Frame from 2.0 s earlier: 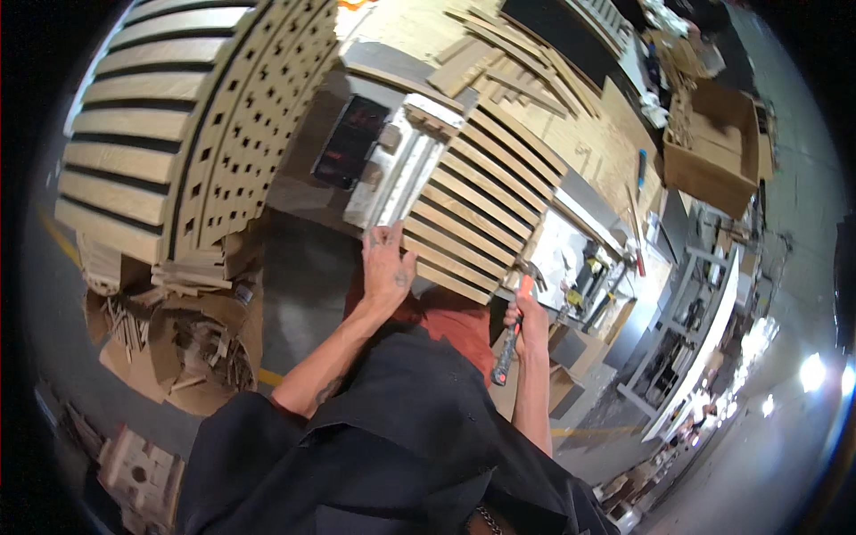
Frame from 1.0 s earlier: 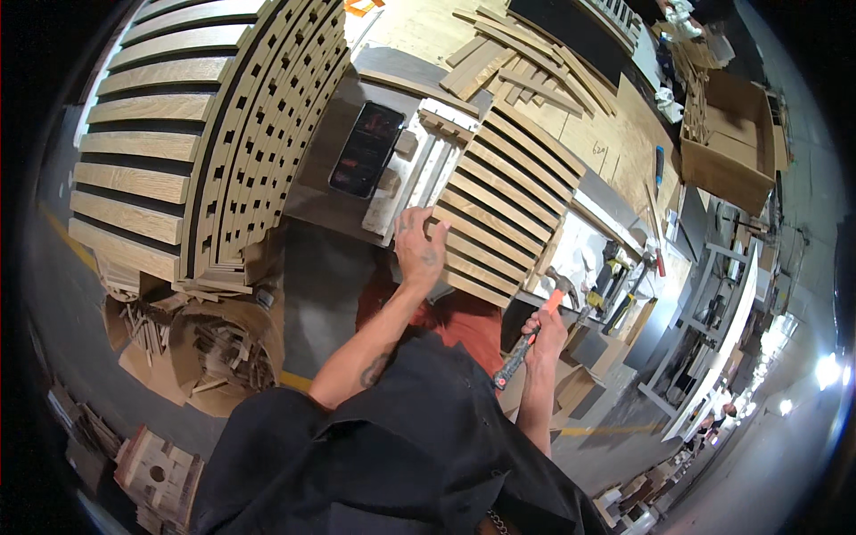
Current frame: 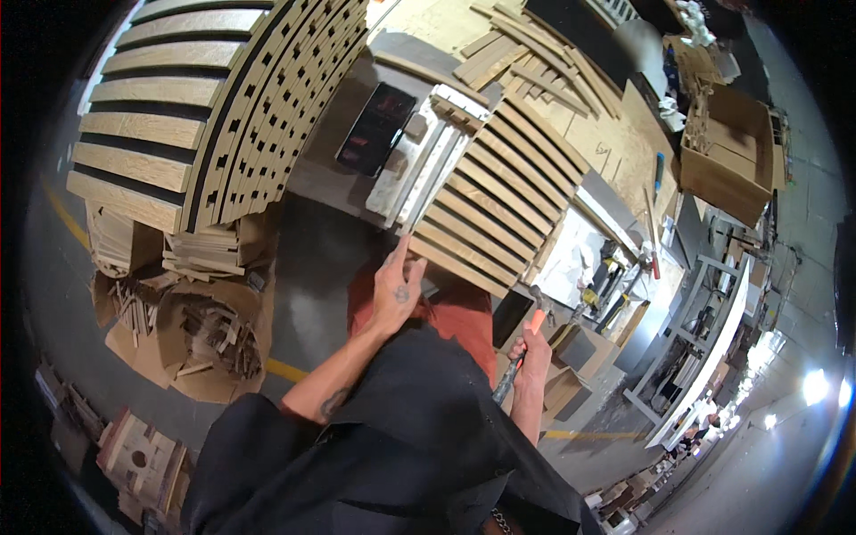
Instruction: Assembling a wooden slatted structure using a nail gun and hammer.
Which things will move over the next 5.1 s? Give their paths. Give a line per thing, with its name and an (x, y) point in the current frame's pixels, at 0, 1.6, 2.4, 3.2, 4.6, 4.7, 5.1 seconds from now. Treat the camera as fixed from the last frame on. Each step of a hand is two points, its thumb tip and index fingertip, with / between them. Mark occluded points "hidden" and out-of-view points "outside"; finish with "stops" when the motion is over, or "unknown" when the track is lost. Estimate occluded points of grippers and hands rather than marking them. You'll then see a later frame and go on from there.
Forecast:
claw hammer with orange and grey handle: (524, 345) (469, 327) (581, 303) (583, 228) (556, 112) stops
left hand: (422, 262)/(412, 239) (550, 154)/(540, 147) (539, 176)/(532, 170) (499, 121)/(492, 115) (476, 113)/(473, 106) stops
right hand: (531, 324)/(524, 327) (473, 318)/(476, 301) (586, 290)/(577, 287) (578, 210)/(578, 202) (537, 103)/(525, 89) (536, 101)/(523, 89) (538, 108)/(528, 99)

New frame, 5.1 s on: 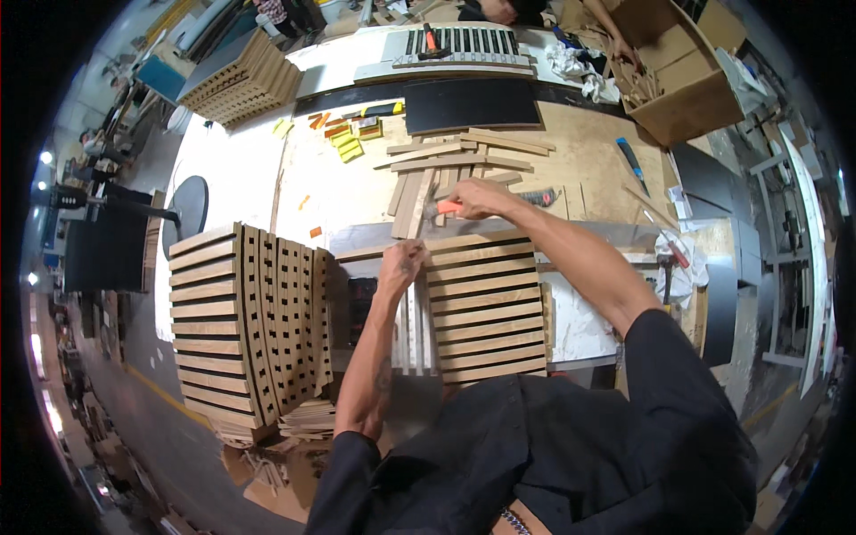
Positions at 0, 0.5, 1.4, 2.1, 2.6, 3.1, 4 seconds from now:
claw hammer with orange and grey handle: (484, 205) (568, 266) (575, 274) (578, 274) (586, 273) (579, 277) (578, 331)
left hand: (425, 251)/(423, 247) (427, 244)/(426, 243) (443, 241)/(426, 236) (440, 242)/(432, 240) (441, 243)/(426, 241) (442, 243)/(431, 240) (419, 343)/(423, 350)
right hand: (464, 214)/(456, 210) (554, 246)/(551, 241) (567, 252)/(569, 253) (567, 251)/(565, 254) (579, 248)/(576, 252) (569, 253)/(567, 257) (563, 313)/(565, 313)

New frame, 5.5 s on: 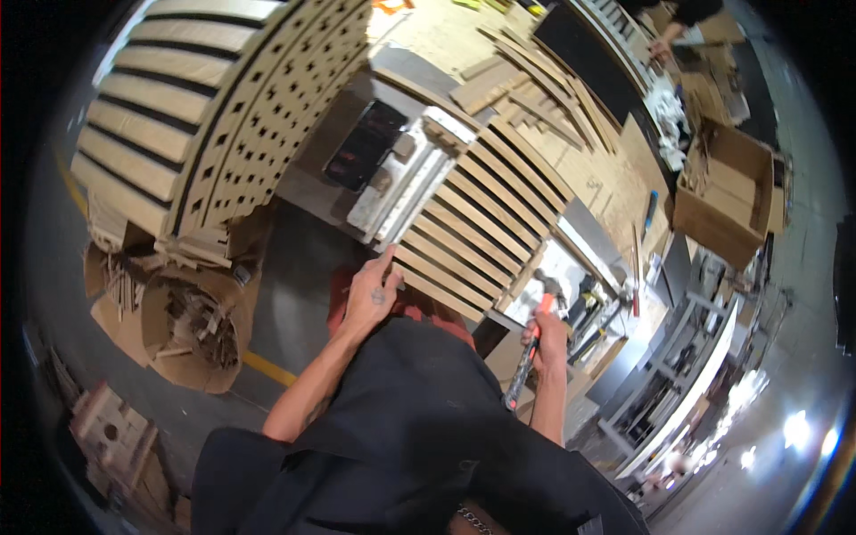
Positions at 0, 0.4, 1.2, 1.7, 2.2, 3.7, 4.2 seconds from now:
claw hammer with orange and grey handle: (534, 338) (485, 369) (497, 368) (456, 317) (470, 303) (482, 363) (578, 257)
left hand: (397, 277)/(393, 249) (393, 273)/(389, 245) (408, 279)/(393, 248) (392, 264)/(389, 260) (393, 264)/(387, 251) (474, 300)/(487, 273) (430, 313)/(401, 284)
right hand: (539, 308)/(533, 313) (498, 344)/(493, 345) (505, 342)/(504, 345) (443, 309)/(452, 293) (446, 306)/(454, 286) (508, 367)/(507, 360) (575, 236)/(584, 225)

